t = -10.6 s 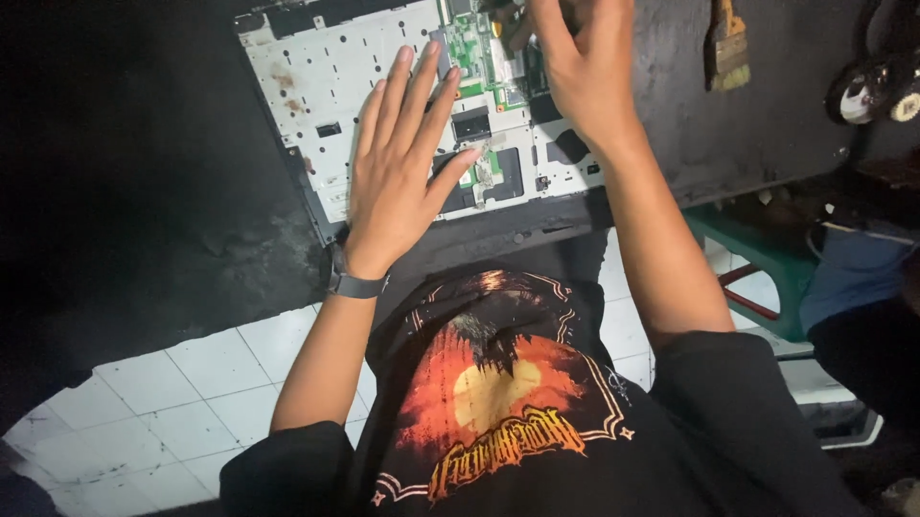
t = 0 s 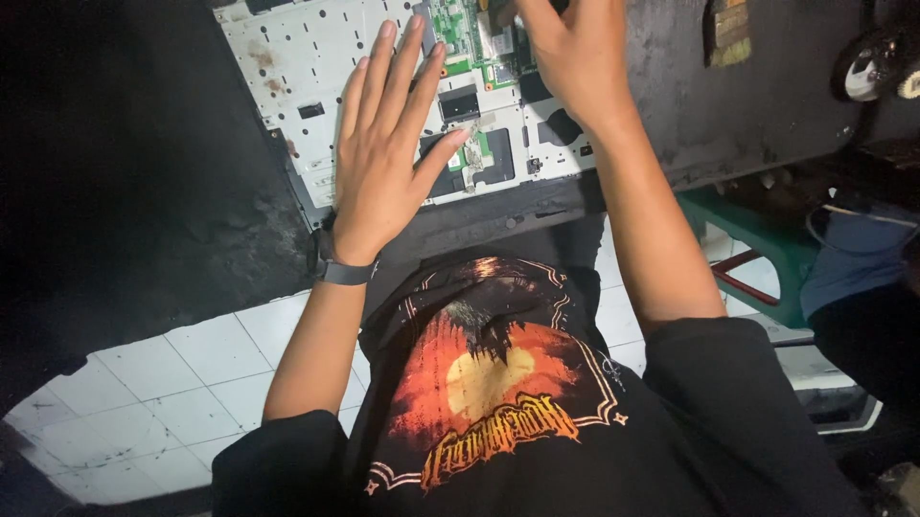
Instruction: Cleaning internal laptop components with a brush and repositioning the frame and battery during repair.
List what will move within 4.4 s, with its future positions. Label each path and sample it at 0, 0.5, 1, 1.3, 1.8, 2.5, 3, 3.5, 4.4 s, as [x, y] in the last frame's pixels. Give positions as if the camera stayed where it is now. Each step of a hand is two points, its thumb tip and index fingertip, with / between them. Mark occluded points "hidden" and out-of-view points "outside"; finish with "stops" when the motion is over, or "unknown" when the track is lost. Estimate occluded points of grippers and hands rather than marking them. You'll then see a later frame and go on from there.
wooden-handled paintbrush: [729, 20] [729, 20] [729, 20] [729, 20] [729, 20] outside outside outside outside
metal heatsink plate: hidden hidden [544, 18] outside outside outside outside hidden hidden

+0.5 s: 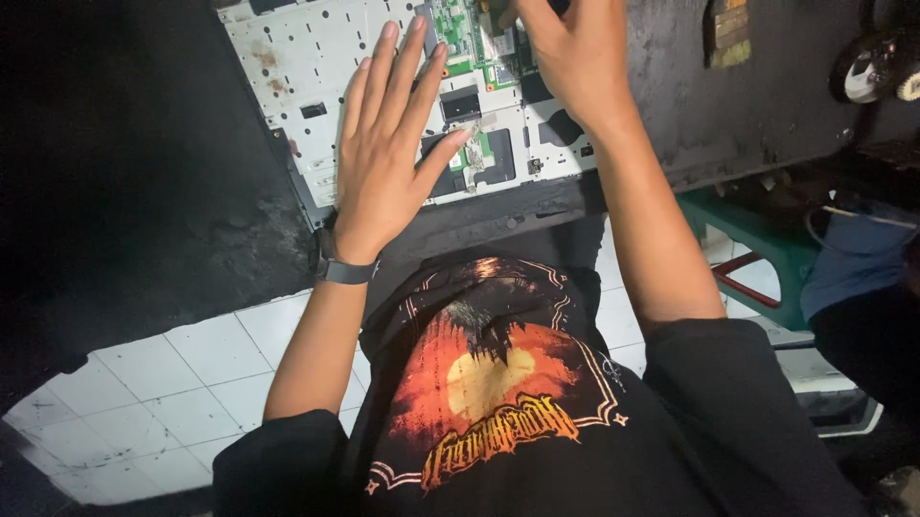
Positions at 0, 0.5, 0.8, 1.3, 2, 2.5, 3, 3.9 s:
wooden-handled paintbrush: [729, 20] [729, 20] [729, 20] [729, 20] outside outside outside outside
metal heatsink plate: hidden [544, 17] outside outside outside outside hidden hidden

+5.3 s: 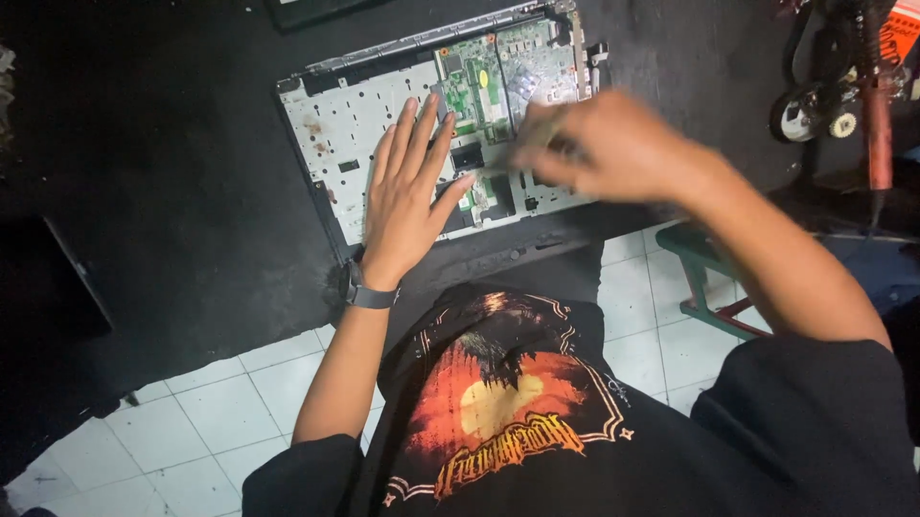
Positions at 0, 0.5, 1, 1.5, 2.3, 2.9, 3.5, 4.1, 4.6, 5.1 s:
wooden-handled paintbrush: [532, 138] [544, 108] [526, 66] [476, 105] [479, 168] [711, 92] [738, 72] stops
left hand: [474, 174]/[455, 112] [475, 174]/[455, 112] [474, 175]/[453, 113] [475, 177]/[447, 110] [478, 179]/[443, 107] [475, 174]/[445, 106] [469, 438]/[499, 357] [549, 331]/[548, 293] [610, 363]/[596, 330] [436, 142]/[421, 96]
right hand: [533, 136]/[536, 133] [541, 124]/[543, 120] [525, 95]/[529, 83] [489, 100]/[495, 90] [482, 156]/[486, 154] [703, 82]/[706, 93] [728, 102]/[717, 108] [725, 144]/[762, 117] [707, 141]/[726, 117] [584, 139]/[605, 109]

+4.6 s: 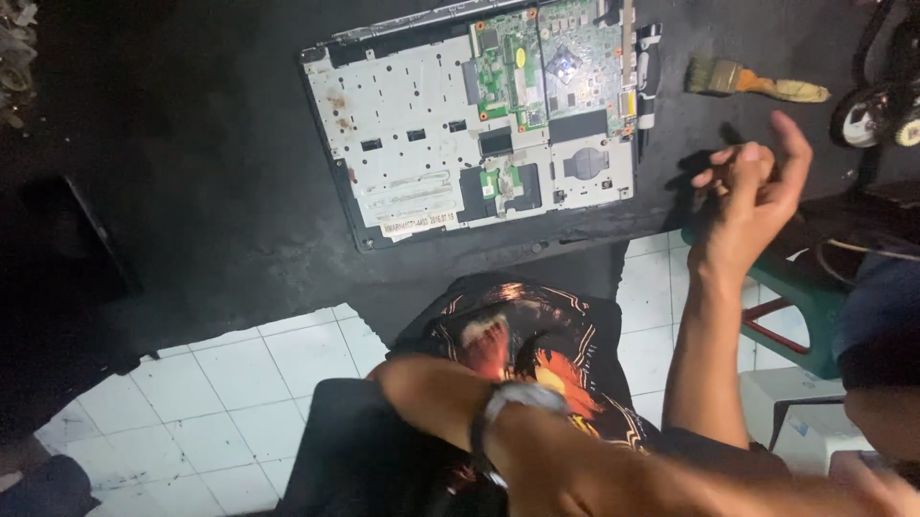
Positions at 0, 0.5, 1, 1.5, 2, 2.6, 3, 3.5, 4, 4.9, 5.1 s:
green laptop motherboard: [546, 65] [546, 65] [550, 66] [549, 67] [562, 59] [591, 18] [584, 1] hidden hidden outside outside
left hand: [626, 407]/[613, 366] [456, 132]/[444, 82] [490, 147]/[464, 87] [487, 144]/[466, 88] [493, 105]/[483, 68] [471, 53]/[476, 26] [477, 46]/[471, 5] [419, 151]/[421, 122] [437, 171]/[432, 126] stops
right hand: [750, 147]/[774, 122] [615, 137]/[641, 106] [604, 133]/[636, 102] [605, 126]/[634, 98] [622, 116]/[648, 88] [662, 47]/outside outside unknown

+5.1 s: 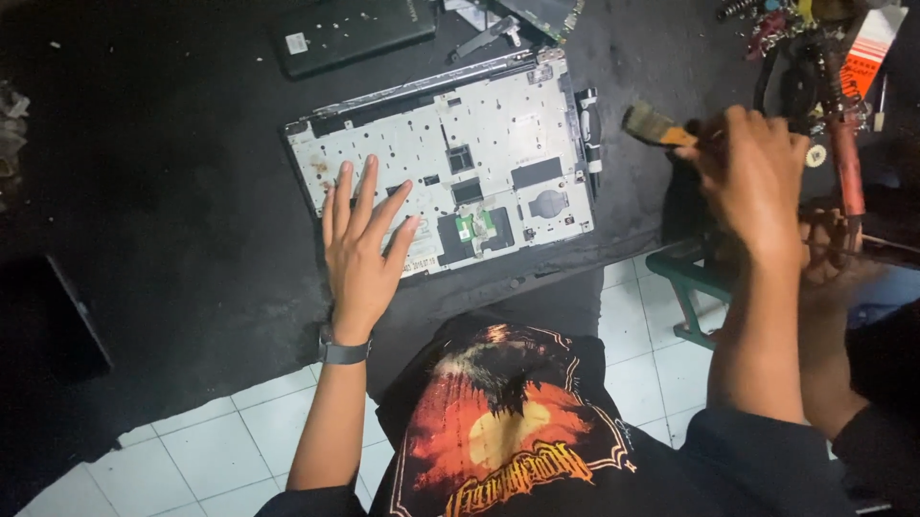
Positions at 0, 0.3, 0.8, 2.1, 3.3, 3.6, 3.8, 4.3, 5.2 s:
wooden-handled paintbrush: [678, 136] [606, 154] hidden [454, 196] [259, 252] [288, 290] [302, 309] [538, 133] [659, 164]
left hand: [417, 220]/[412, 182] [415, 218]/[392, 173] [412, 219]/[393, 175] [390, 218]/[394, 180] [476, 243]/[457, 205] [472, 243]/[453, 214] [465, 247]/[448, 238] [478, 245]/[463, 197] [478, 245]/[468, 197]
right hand: [677, 153]/[716, 136] [628, 142]/[651, 121] unknown

